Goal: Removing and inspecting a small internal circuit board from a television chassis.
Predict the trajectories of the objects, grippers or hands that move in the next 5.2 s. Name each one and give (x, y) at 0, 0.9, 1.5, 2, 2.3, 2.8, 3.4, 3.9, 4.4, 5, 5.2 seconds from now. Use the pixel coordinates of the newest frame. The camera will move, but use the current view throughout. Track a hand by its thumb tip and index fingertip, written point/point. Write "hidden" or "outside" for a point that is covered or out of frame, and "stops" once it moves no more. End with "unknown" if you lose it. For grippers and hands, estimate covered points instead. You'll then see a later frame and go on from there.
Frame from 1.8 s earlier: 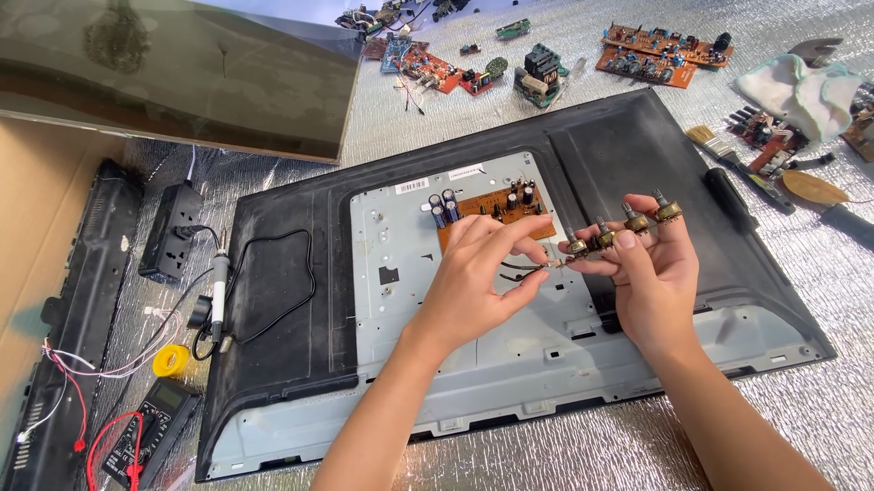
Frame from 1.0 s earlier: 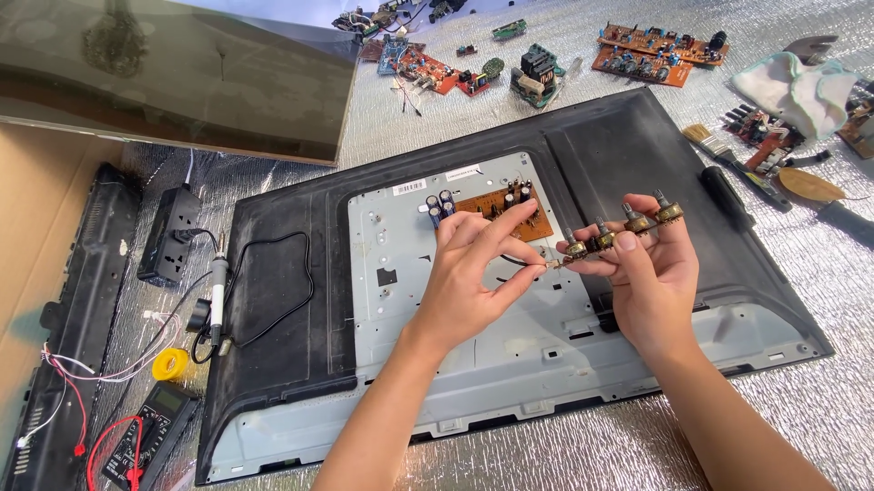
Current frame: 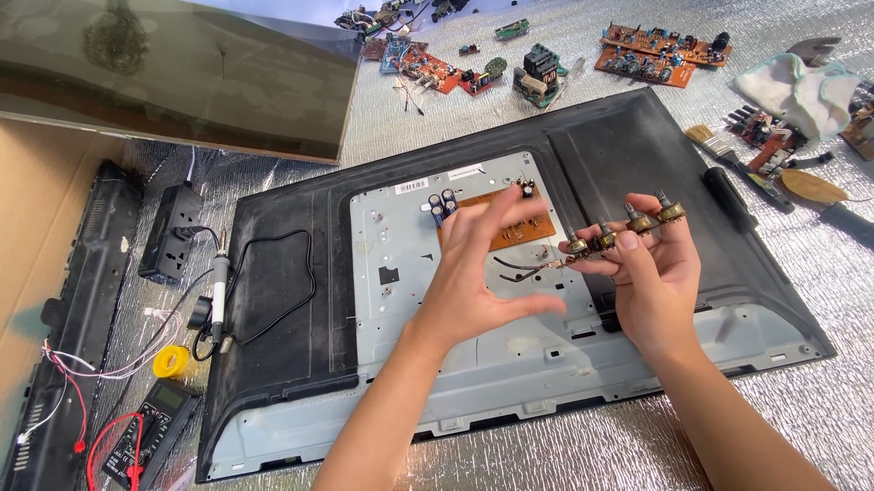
narrow circuit board with four potentiometer knobs and wires: (621, 230) (591, 246) (552, 244) (546, 255) (558, 255) (560, 254) (568, 246) (554, 259) (549, 274) stops
left hand: (563, 306)/(515, 185) (545, 270)/(552, 247) (509, 263)/(523, 220) (522, 273)/(525, 251) (521, 261)/(524, 258) (529, 271)/(521, 261) (517, 261)/(521, 231) (496, 241)/(505, 248) (491, 250)/(497, 257) stops
right hand: (628, 238)/(635, 203) (597, 255)/(590, 215) (580, 250)/(579, 217) (585, 248)/(577, 235) (588, 249)/(585, 239) (596, 267)/(587, 241) (614, 230)/(617, 235) (602, 239)/(624, 295) (587, 263)/(604, 308) (585, 267)/(600, 316) (586, 268)/(600, 315)

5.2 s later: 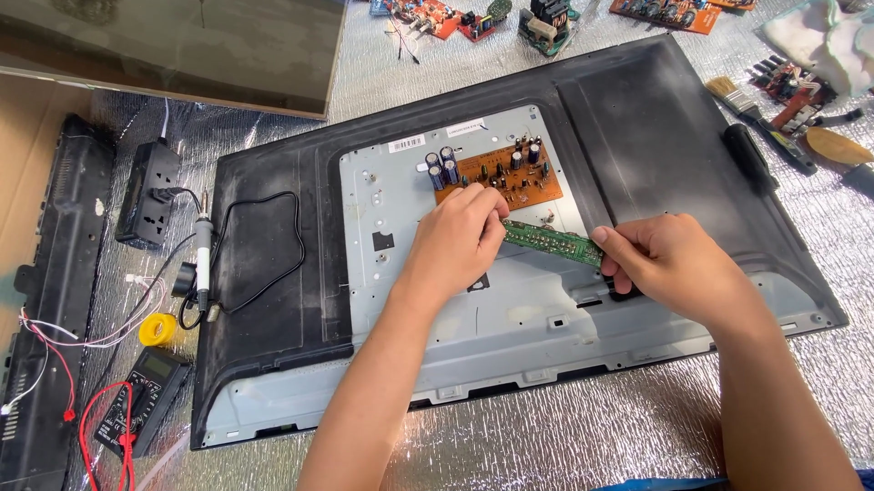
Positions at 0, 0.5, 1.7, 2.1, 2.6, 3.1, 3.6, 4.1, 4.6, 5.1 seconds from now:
left hand: (489, 217)/(499, 221) (488, 217)/(498, 224) (491, 217)/(500, 223) (492, 219)/(501, 224) (490, 218)/(498, 225) (492, 217)/(498, 229) (546, 241)/(566, 232) (541, 226)/(564, 234) (552, 253)/(564, 238) (551, 258)/(560, 246)
right hand: (597, 234)/(609, 284) (598, 231)/(610, 279) (594, 238)/(640, 276) (594, 240)/(591, 232) (586, 274)/(575, 242) stops

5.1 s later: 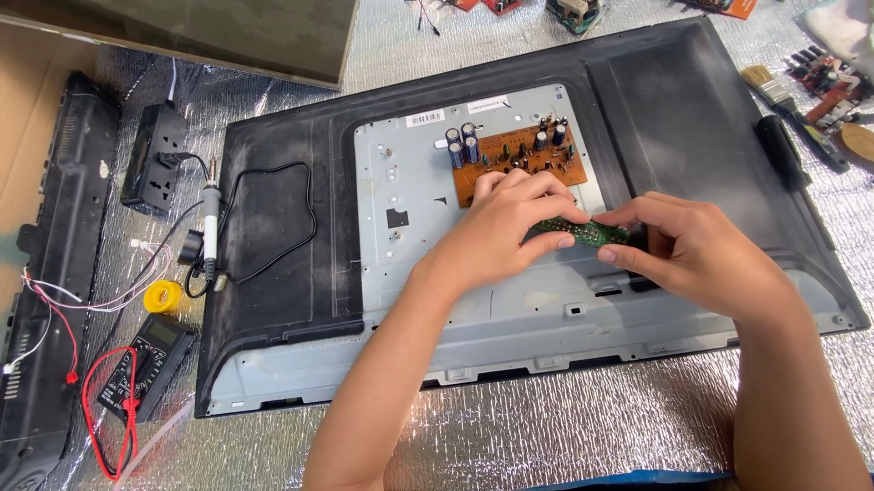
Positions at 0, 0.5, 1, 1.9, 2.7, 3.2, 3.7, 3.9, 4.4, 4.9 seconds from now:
narrow circuit board with four potentiometer knobs and wires: (574, 229) (572, 229) (571, 231) (574, 227) (573, 237) (569, 205) (582, 180) (589, 179) stops
left hand: (573, 240)/(582, 229) (572, 239)/(582, 228) (570, 240)/(583, 229) (549, 191)/(557, 204) (548, 192)/(551, 204) (557, 230)/(558, 195) (541, 188)/(552, 177) (546, 191)/(563, 177) (557, 218)/(567, 181) (534, 182)/(561, 189)
right hand: (607, 259)/(597, 229) (607, 254)/(596, 229) (609, 255)/(595, 228) (611, 259)/(604, 227) (606, 269)/(603, 233) (627, 201)/(628, 191) (623, 209)/(636, 161) (636, 197)/(642, 161) (639, 195)/(644, 149) (605, 218)/(631, 138)

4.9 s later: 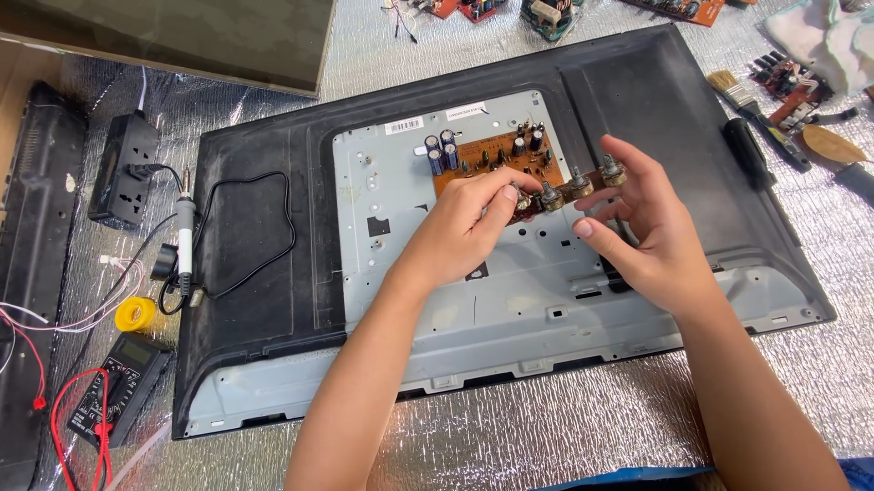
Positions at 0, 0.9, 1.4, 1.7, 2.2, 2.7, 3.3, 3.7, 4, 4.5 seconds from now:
narrow circuit board with four potentiometer knobs and wires: (565, 191) (625, 185) (652, 168) (617, 166) (565, 231) (596, 272) (574, 292) (631, 297) (628, 298) (604, 276)
left hand: (513, 188)/(539, 195) (512, 178)/(544, 196) (526, 187)/(522, 195) (503, 162)/(491, 157) (501, 162)/(467, 103) (615, 281)/(609, 225) (643, 277)/(649, 241) (655, 281)/(677, 259) (644, 271)/(667, 251) (629, 259)/(643, 238)
right hand: (583, 222)/(605, 144) (680, 159)/(671, 167) (716, 150)/(704, 169) (677, 164)/(663, 171) (584, 261)/(593, 254) (613, 296)/(552, 235) (633, 292)/(633, 278) (624, 272)/(626, 260) (639, 249)/(645, 246) (637, 246)/(638, 242)

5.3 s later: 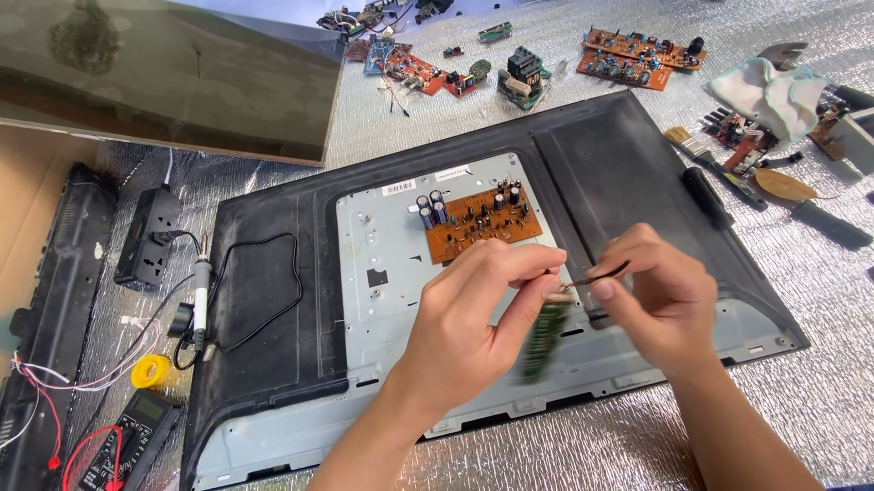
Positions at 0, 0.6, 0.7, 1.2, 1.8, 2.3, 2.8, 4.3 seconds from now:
narrow circuit board with four potentiometer knobs and wires: (544, 336) (535, 287) (502, 308) (544, 300) (588, 288) (580, 291) (560, 297) (552, 313)
left hand: (550, 276)/(555, 259) (554, 282)/(560, 264) (550, 280)/(557, 263) (551, 280)/(553, 266) (553, 279)/(561, 262) (556, 278)/(562, 262) (557, 278)/(562, 265) (418, 291)/(420, 320)
right hand: (598, 281)/(596, 276) (584, 289)/(584, 282) (583, 288)/(584, 284) (604, 276)/(605, 273) (612, 272)/(611, 267) (612, 269)/(612, 264) (605, 278)/(588, 263) (562, 256)/(546, 262)

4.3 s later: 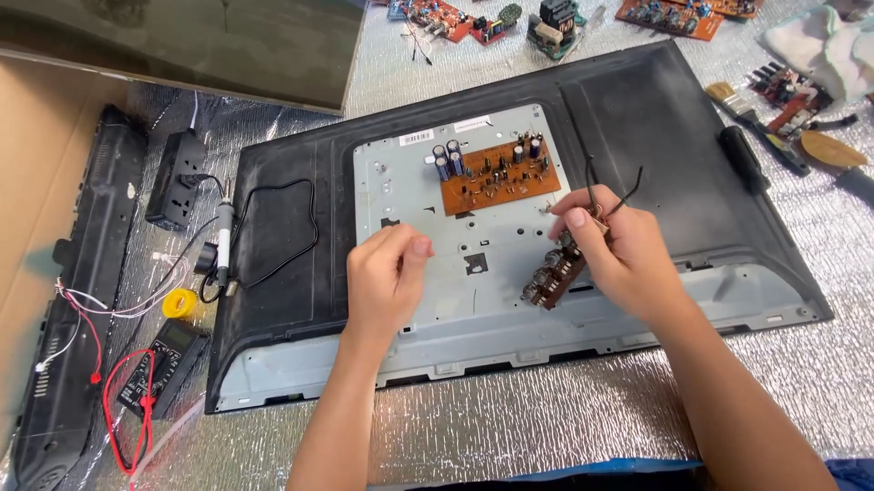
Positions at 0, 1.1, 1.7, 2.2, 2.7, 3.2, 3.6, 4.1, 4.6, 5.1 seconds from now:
narrow circuit board with four potentiometer knobs and wires: (561, 267) (523, 235) (528, 232) (530, 231) (530, 230) (524, 234) (527, 236) (526, 233) (523, 235) (520, 239)
left hand: (427, 234)/(428, 266) (503, 315)/(461, 258) (500, 312)/(463, 259) (500, 312)/(462, 260) (499, 311)/(462, 259) (499, 306)/(453, 252) (497, 305)/(439, 228) stops
right hand: (576, 209)/(560, 215) (546, 227)/(532, 226) (555, 217)/(538, 223) (557, 212)/(541, 222) (558, 208)/(542, 221) (552, 214)/(537, 223) (554, 216)/(539, 224) (554, 215)/(538, 223) (553, 220)/(537, 226) (549, 223)/(534, 228)

